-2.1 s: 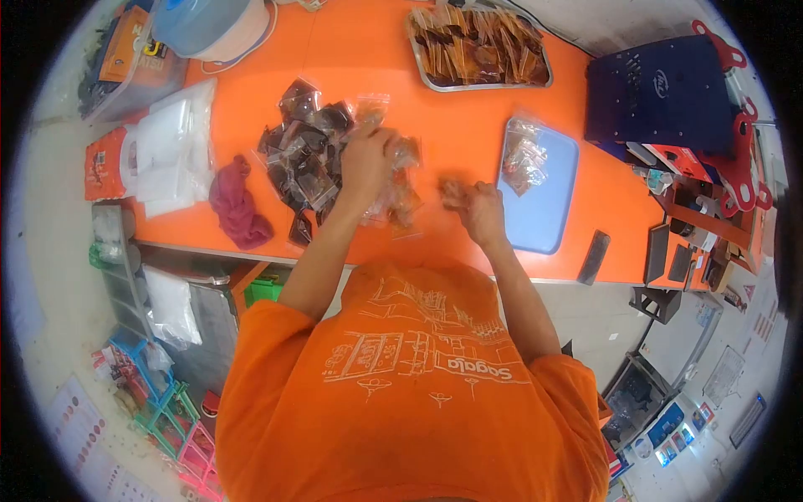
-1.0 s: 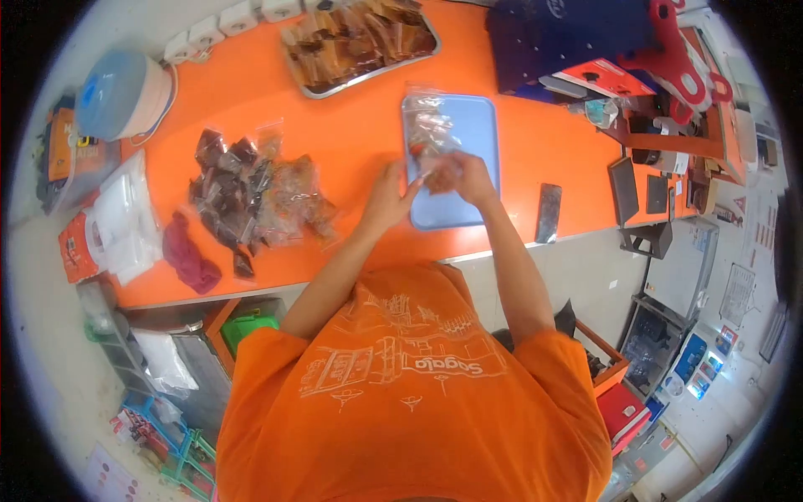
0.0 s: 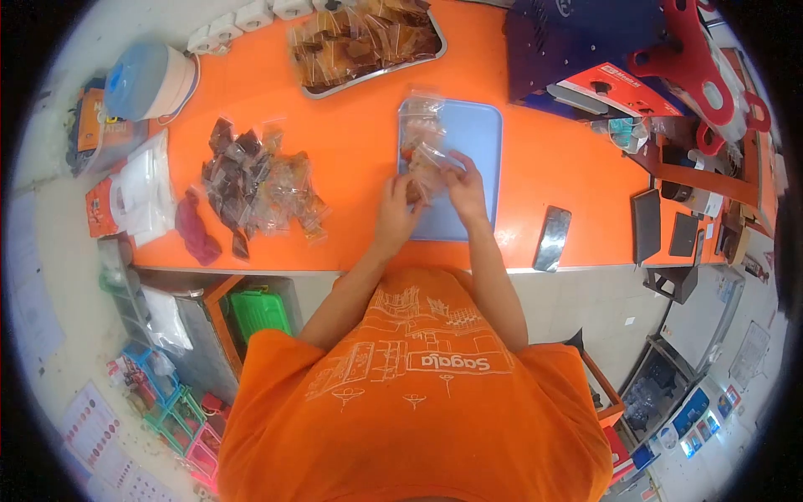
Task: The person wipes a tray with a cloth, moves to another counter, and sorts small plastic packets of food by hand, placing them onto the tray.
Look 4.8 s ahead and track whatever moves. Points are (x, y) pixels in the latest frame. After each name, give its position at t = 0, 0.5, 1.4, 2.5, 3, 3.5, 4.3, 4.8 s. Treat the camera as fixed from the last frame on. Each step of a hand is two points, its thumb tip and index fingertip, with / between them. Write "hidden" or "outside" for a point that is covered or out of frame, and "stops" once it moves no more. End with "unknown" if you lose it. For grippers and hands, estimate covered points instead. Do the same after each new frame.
bunch of light brown food packets: hidden hidden hidden hidden (308, 228) (336, 202) (393, 234) (346, 227)
left hand: (424, 201)/(413, 175) (420, 191)/(402, 163) (421, 197)/(403, 175) (261, 211)/(245, 198) (300, 219)/(295, 207) (301, 190)/(301, 180) (312, 216)/(312, 202) (332, 236)/(334, 227)
right hand: (444, 167)/(452, 153) (435, 156)/(444, 149) (412, 161)/(439, 141) (337, 211)/(337, 207) (326, 235)/(321, 227) (340, 214)/(343, 203) (398, 240)/(396, 229) (352, 248)/(346, 217)

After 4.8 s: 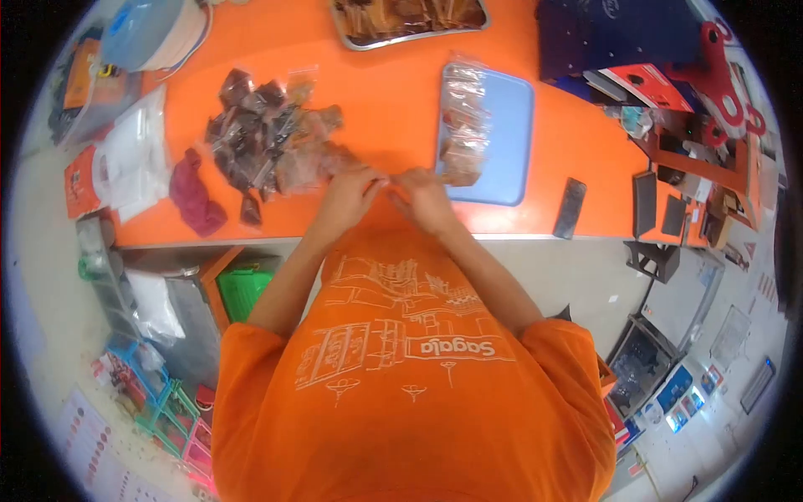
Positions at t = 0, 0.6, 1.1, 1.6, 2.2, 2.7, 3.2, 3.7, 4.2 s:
bunch of light brown food packets: (391, 183) (363, 157) (456, 193) (465, 184) (464, 172) stops
left hand: (381, 191)/(382, 181) (346, 195)/(340, 183) (451, 196)/(452, 180) (450, 214)/(459, 202) (448, 187)/(443, 161) (454, 111)/(442, 94) (450, 76)/(445, 52) (448, 113)/(461, 79) (439, 113)/(456, 79)
right hand: (394, 207)/(390, 174) (375, 162)/(369, 153) (468, 204)/(461, 190) (481, 189)/(496, 169) (468, 187)/(477, 164) (487, 117)/(479, 105) (475, 85)/(471, 71) (494, 102)/(471, 81) (503, 113)/(487, 88)

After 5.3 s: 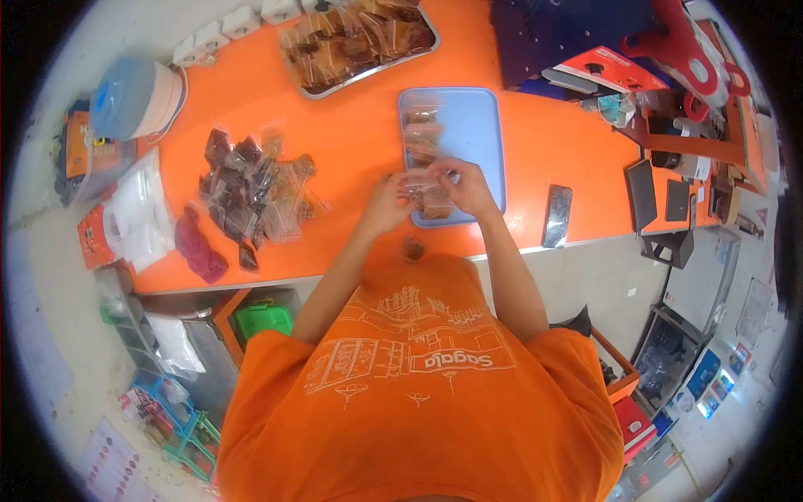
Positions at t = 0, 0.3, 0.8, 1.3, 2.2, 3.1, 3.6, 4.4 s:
small brown food packet: (414, 248) (414, 248) (406, 251) (393, 239) hidden hidden hidden hidden
bunch of light brown food packets: hidden hidden hidden hidden (318, 228) (341, 235) (332, 252) (347, 237)
left hand: (414, 196)/(411, 177) (398, 194)/(387, 173) (288, 236)/(281, 218) (264, 229)/(260, 222) (321, 231)/(317, 217) (277, 228)/(267, 217) (265, 227)/(259, 222) (297, 222)/(296, 213)
right hand: (437, 176)/(432, 171) (425, 169)/(424, 157) (399, 256)/(392, 239) (384, 248)/(379, 241) (331, 241)/(324, 235) (352, 241)/(345, 234) (343, 258)/(337, 250) (362, 247)/(350, 232)

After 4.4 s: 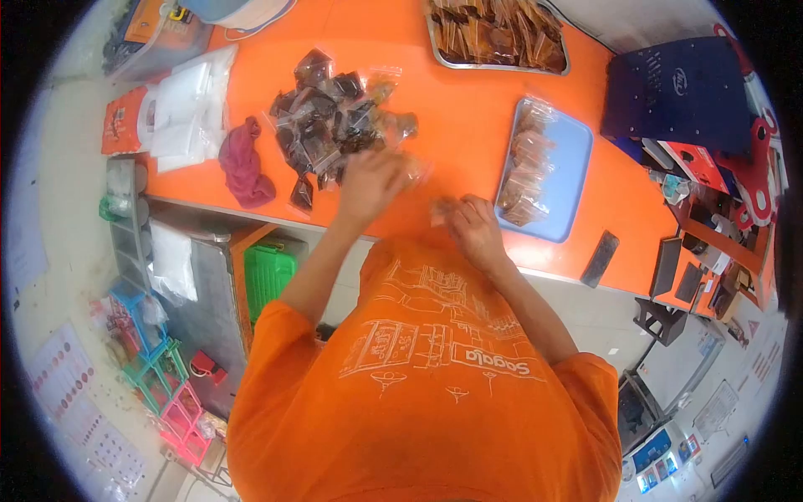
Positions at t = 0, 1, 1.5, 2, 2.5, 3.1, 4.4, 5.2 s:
bunch of light brown food packets: (443, 211) (463, 206) (491, 207) (588, 148) (533, 118) (581, 135) (532, 143) (532, 143)
left hand: (394, 176)/(395, 167) (404, 139)/(391, 139) (440, 142)/(434, 137) (540, 162)/(541, 148) (547, 154)/(547, 135) (547, 183)/(552, 144) (509, 221)/(508, 199) (425, 195)/(423, 165)
right hand: (454, 225)/(449, 207) (465, 219)/(465, 207) (504, 223)/(502, 210) (597, 162)/(599, 145) (540, 118)/(541, 109) (592, 162)/(591, 152) (516, 226)/(532, 220) (506, 250)/(514, 237)

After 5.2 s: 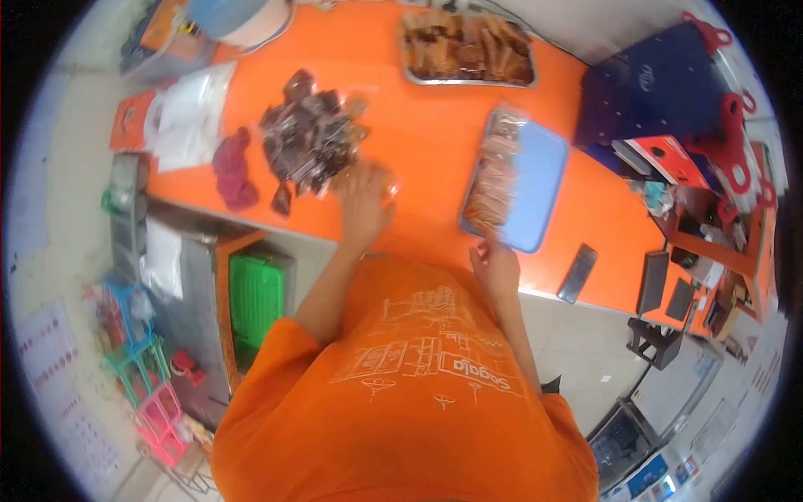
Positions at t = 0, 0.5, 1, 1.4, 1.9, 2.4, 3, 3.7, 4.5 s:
bunch of yellowish food packets: (366, 181) (375, 183) (369, 187) (371, 184) (379, 210) (415, 232) (415, 192) (414, 198) (398, 172)
left hand: (388, 201)/(384, 172) (333, 181)/(333, 177) (351, 173)/(354, 173) (313, 172)/(316, 165) (367, 205)/(369, 201) (391, 189)/(382, 186) (333, 153)/(323, 138) (365, 167)/(363, 162) (387, 164)/(390, 159)
right hand: (469, 257)/(478, 245) (372, 186)/(383, 174) (374, 206)/(374, 198) (381, 192)/(382, 187) (379, 216)/(380, 209) (412, 239)/(412, 233) (409, 204)/(411, 195) (415, 209)/(417, 200) (403, 180)/(402, 166)

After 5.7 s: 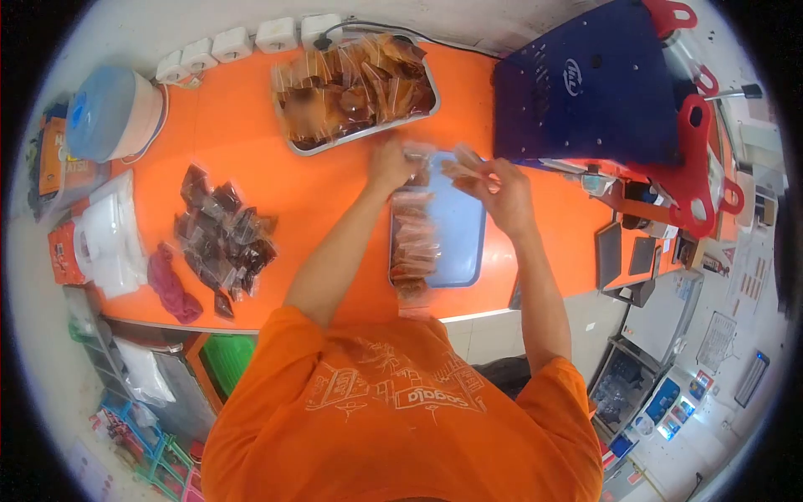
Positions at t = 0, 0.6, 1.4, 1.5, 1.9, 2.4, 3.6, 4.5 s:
dark pink cloth: (171, 285) (171, 285) (171, 285) (171, 285) (171, 285) (171, 285) (306, 182) (342, 169)
bunch of yellowish food packets: (467, 173) (412, 181) (417, 179) (417, 179) (417, 179) (417, 179) hidden hidden
small tan food packet: hidden hidden hidden hidden hidden hidden (238, 253) (267, 390)
left hand: (415, 159)/(406, 143) (415, 208)/(413, 201) (396, 235)/(381, 193) (387, 289)/(389, 252) (412, 270)/(393, 249) (428, 284)/(412, 259) (258, 277)/(241, 258) (262, 389)/(265, 386)
right hand: (476, 183)/(480, 172) (429, 193)/(425, 181) (466, 257)/(474, 234) (448, 307)/(456, 285) (428, 268)/(442, 265) (426, 278)/(444, 262) (280, 213)/(273, 189) (313, 226)/(309, 217)

